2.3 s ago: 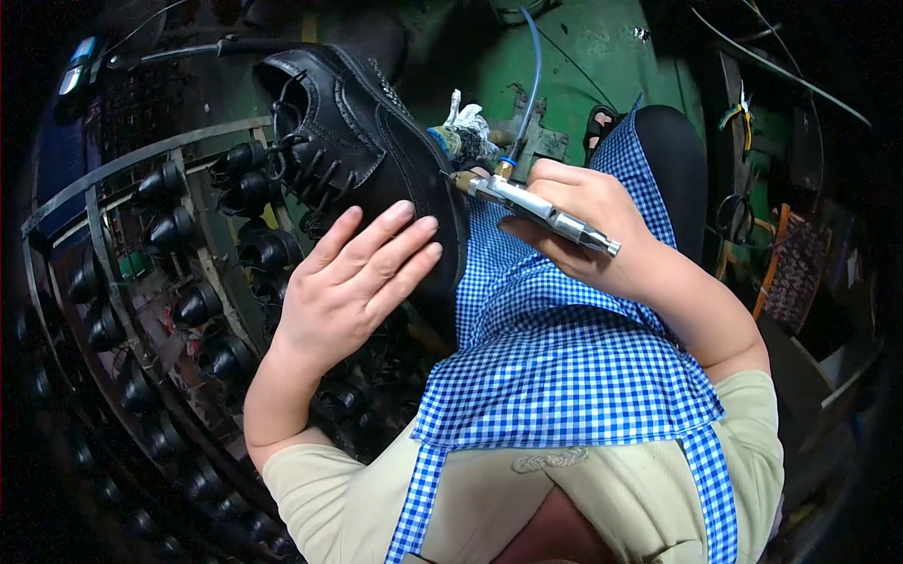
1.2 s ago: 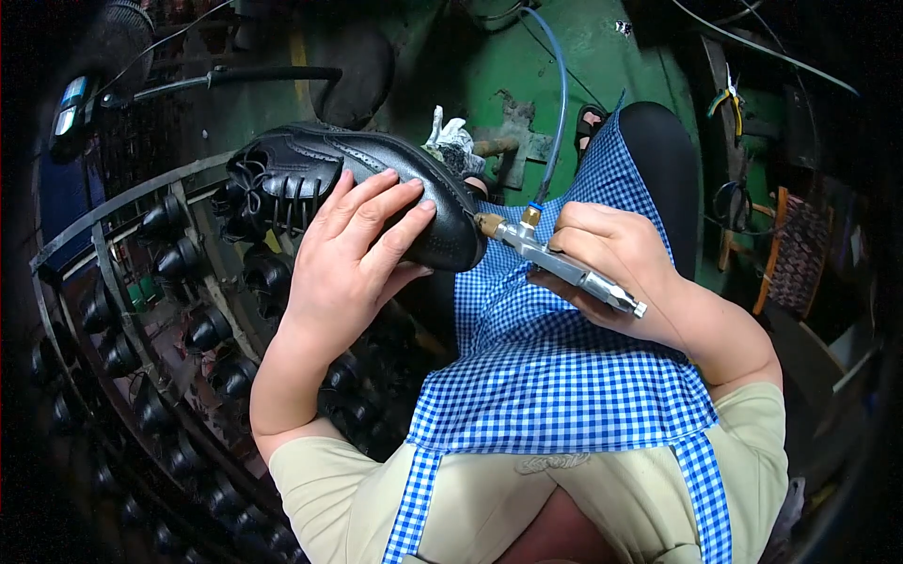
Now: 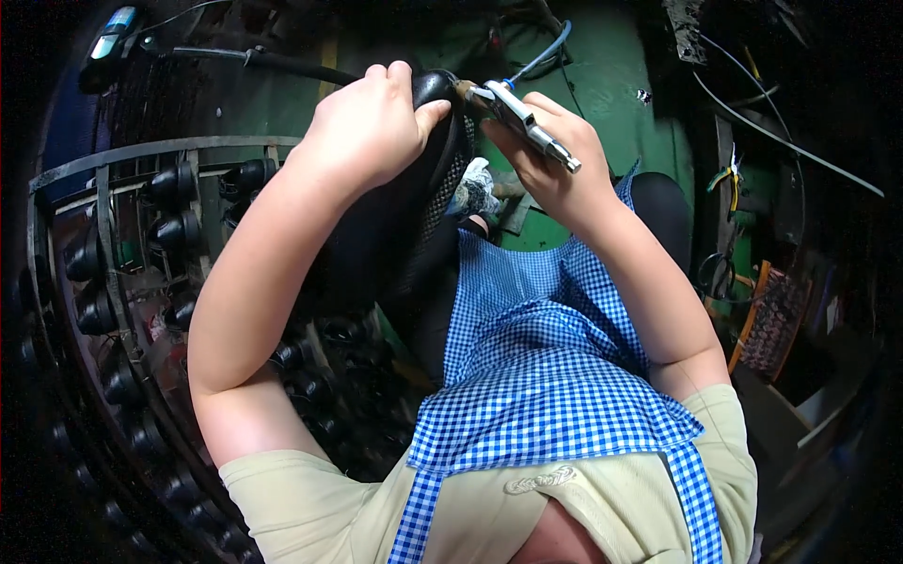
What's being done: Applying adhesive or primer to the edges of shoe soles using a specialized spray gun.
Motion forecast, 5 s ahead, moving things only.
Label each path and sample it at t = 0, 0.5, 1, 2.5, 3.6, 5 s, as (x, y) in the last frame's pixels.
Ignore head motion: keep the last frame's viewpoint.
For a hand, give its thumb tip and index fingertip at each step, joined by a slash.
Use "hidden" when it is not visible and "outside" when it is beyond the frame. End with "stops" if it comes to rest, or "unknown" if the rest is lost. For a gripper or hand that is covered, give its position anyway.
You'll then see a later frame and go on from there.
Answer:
metal spray gun with blue hose: (516, 118) (504, 121) (485, 154) (461, 254) (566, 180) (491, 193)
black lace-up leather shoe: (395, 183) (385, 200) (373, 203) (367, 201) (381, 205) (366, 220)
mesh-covered swivel shoe platform: (440, 197) (428, 210) (423, 212) (419, 178) (391, 144) (398, 161)
left hand: (441, 103)/(390, 92) (428, 90)/(376, 84) (409, 86)/(358, 77) (378, 75)/(332, 79) (402, 289)/(445, 261) (350, 238)/(284, 214)
right hand: (489, 135)/(504, 133) (475, 137)/(488, 134) (461, 170)/(476, 167) (444, 266)/(461, 262) (556, 188)/(567, 176) (462, 213)/(469, 205)

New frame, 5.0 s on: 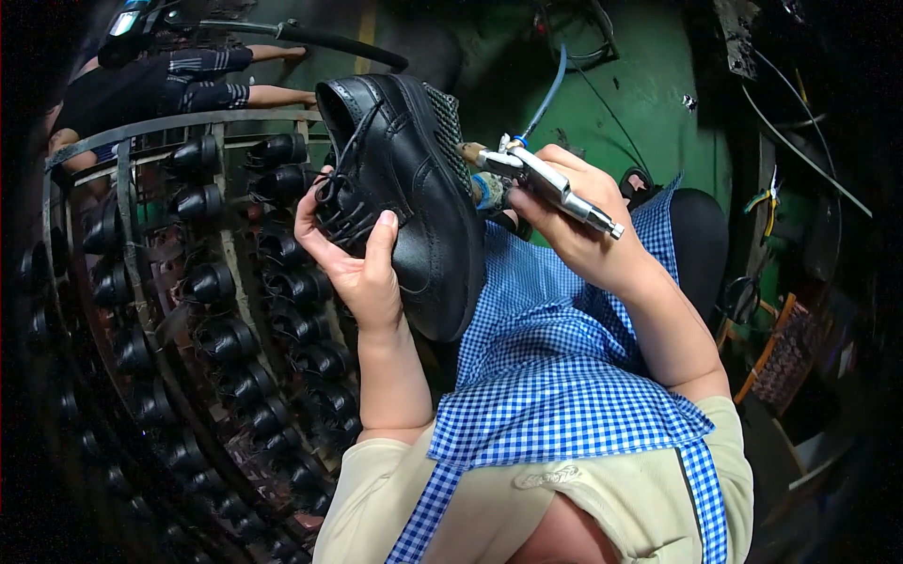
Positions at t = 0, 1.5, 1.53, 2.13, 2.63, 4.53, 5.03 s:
metal spray gun with blue hose: (542, 183) (621, 199) (620, 197) (648, 174) (645, 124) (424, 147) (492, 140)
black lace-up leather shoe: (404, 197) (417, 187) (412, 189) (450, 155) (395, 197) hidden hidden
left hand: (386, 215)/(315, 186) (374, 186)/(311, 156) (365, 183)/(308, 150) (366, 173)/(357, 150) (392, 239)/(380, 250) (261, 561)/(253, 545) (494, 241)/(468, 232)
right hand: (511, 201)/(517, 193) (592, 217)/(605, 198) (594, 210)/(609, 191) (621, 197)/(628, 183) (631, 136)/(626, 130) (436, 214)/(419, 144) (455, 181)/(495, 133)

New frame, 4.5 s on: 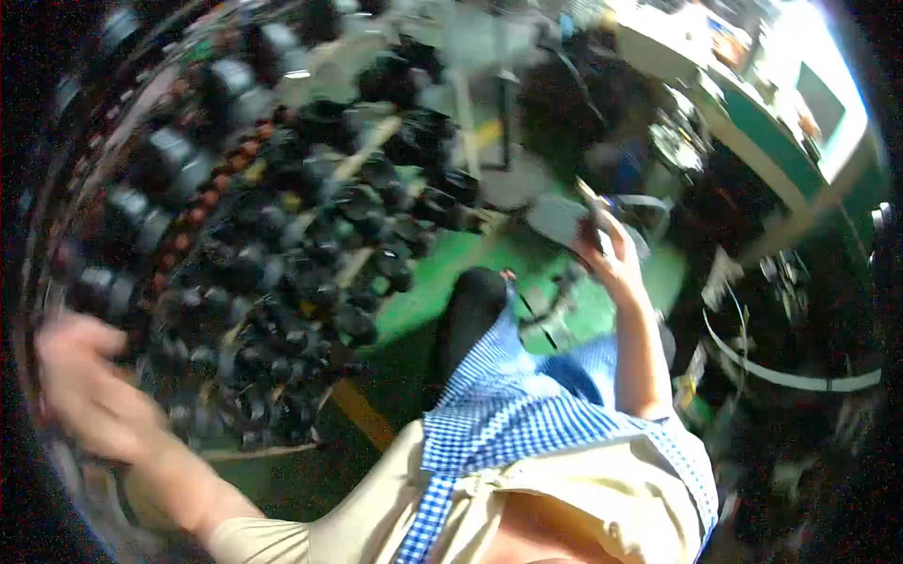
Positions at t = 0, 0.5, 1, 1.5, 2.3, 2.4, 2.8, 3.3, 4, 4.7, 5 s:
metal spray gun with blue hose: (597, 214) (625, 237) (636, 248) (632, 271) (668, 295) (668, 295) (663, 290) (604, 297) (621, 309) (673, 348) (685, 351)
mesh-covered swivel shoe platform: (571, 226) (571, 226) (571, 226) (571, 226) (584, 236) (584, 236) (585, 235) (597, 225) (597, 225) hidden hidden
yellowish clear plastic tube: hidden hidden hidden hidden hidden hidden hidden (752, 336) (735, 358) (753, 357) (754, 354)
left hand: (91, 353)/(99, 326) (601, 277)/(589, 265) (592, 273)/(604, 287) (602, 301)/(600, 328) (572, 301)/(586, 276) (572, 300)/(586, 277) (570, 297)/(582, 275) (606, 273)/(619, 284) (622, 293)/(625, 295) (683, 341)/(681, 342) (692, 340)/(688, 340)
right hand: (576, 246)/(585, 213) (593, 241)/(627, 235) (610, 247)/(641, 243) (619, 271)/(635, 267) (651, 295)/(655, 297) (651, 293)/(655, 300) (644, 293)/(648, 297) (600, 309)/(617, 288) (693, 355)/(699, 362) (693, 355)/(695, 356) (698, 361)/(701, 359)

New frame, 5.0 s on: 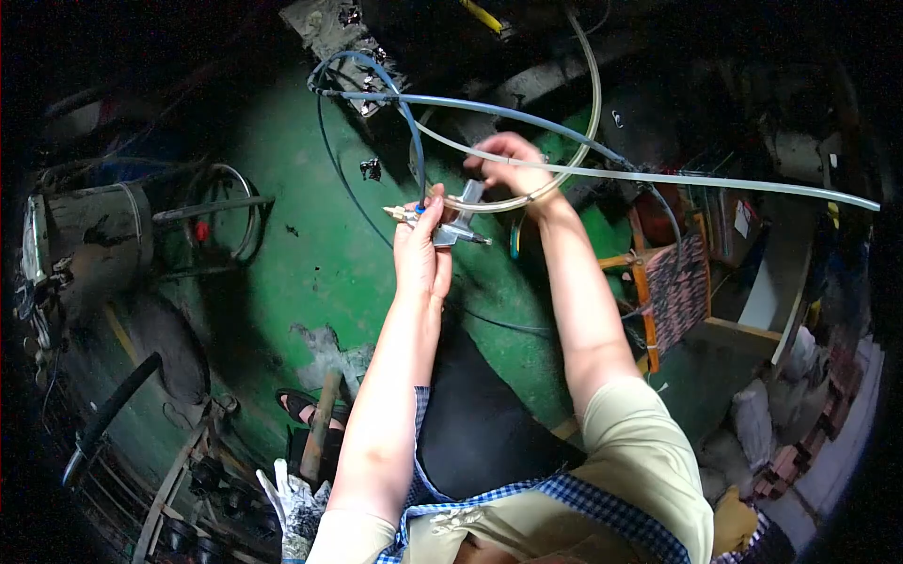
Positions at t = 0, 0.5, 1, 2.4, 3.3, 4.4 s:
metal spray gun with blue hose: (449, 224) (471, 239) (474, 271) (478, 267) (479, 268) (466, 250)
yellowish clear plastic tube: (588, 134) (627, 137) (600, 131) (597, 140) (598, 143) (593, 122)
left hand: (432, 198)/(428, 196) (453, 211)/(448, 214) (462, 242)/(464, 242) (460, 238)/(468, 230) (461, 239)/(462, 238) (460, 223)/(462, 213)
right hand: (480, 166)/(478, 152) (501, 92)/(506, 74) (507, 109)/(510, 83) (516, 101)/(516, 109) (507, 99)/(503, 107) (503, 110)/(499, 85)

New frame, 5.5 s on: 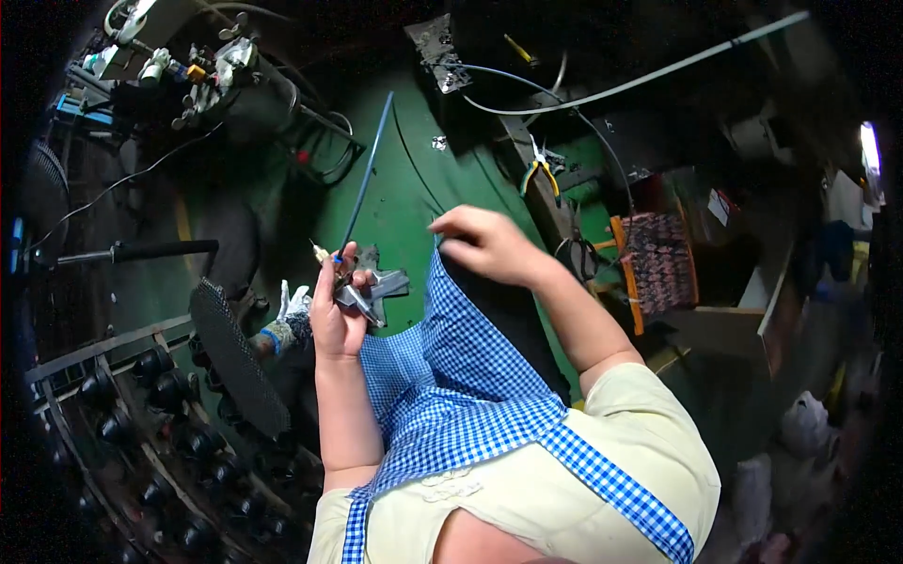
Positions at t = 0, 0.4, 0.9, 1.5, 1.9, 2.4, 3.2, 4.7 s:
metal spray gun with blue hose: (353, 285) (351, 300) (315, 242) (296, 209) (298, 214) (311, 236) (352, 314) (337, 372)
mesh-covered swivel shoe platform: (237, 358) (237, 358) (237, 358) (237, 358) (237, 358) (237, 358) (249, 328) (248, 334)
left hand: (325, 262)/(341, 253) (330, 287)/(347, 264) (294, 522)/(304, 507) unknown
right hand: (462, 235)/(450, 216) (374, 309)/(351, 284) (323, 259)/(313, 246) (290, 224)/(288, 200) (294, 226)/(291, 207) (307, 256)/(293, 236) (357, 323)/(354, 307) (331, 395)/(339, 384)

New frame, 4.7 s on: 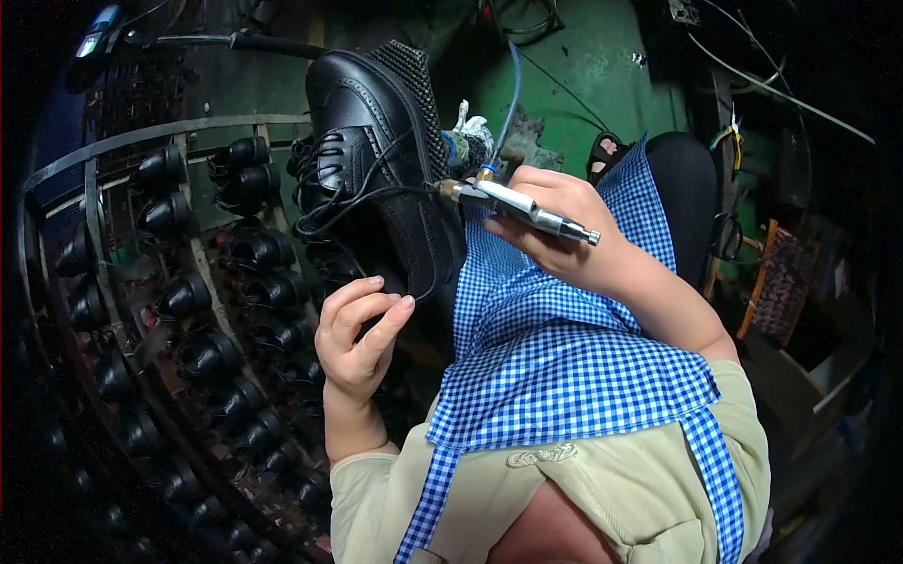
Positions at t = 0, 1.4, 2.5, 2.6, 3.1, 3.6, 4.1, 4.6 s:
metal spray gun with blue hose: (518, 207) (607, 217) (498, 71) (494, 85) (482, 170) (507, 200) (527, 221) (586, 248)
black lace-up leather shoe: (381, 169) (440, 143) (376, 152) (371, 153) (364, 155) (371, 147) (378, 154) (387, 159)
mesh-covered swivel shoe platform: (418, 113) hidden (436, 119) (433, 115) (424, 103) (433, 103) (421, 100) (399, 97)
left hand: (403, 308)/(414, 300) (487, 177)/(497, 124) (392, 4)/(347, 8) (386, 5)/(340, 9) (362, 7)/(318, 18) (321, 232)/(306, 202) (370, 266)/(410, 235) (419, 252)/(463, 189)
right hand: (493, 233)/(511, 223) (575, 233)/(594, 222) (469, 87)/(483, 84) (467, 98)/(484, 97) (464, 182)/(483, 175) (483, 215)/(502, 204) (505, 241)/(522, 229) (563, 270)/(582, 243)

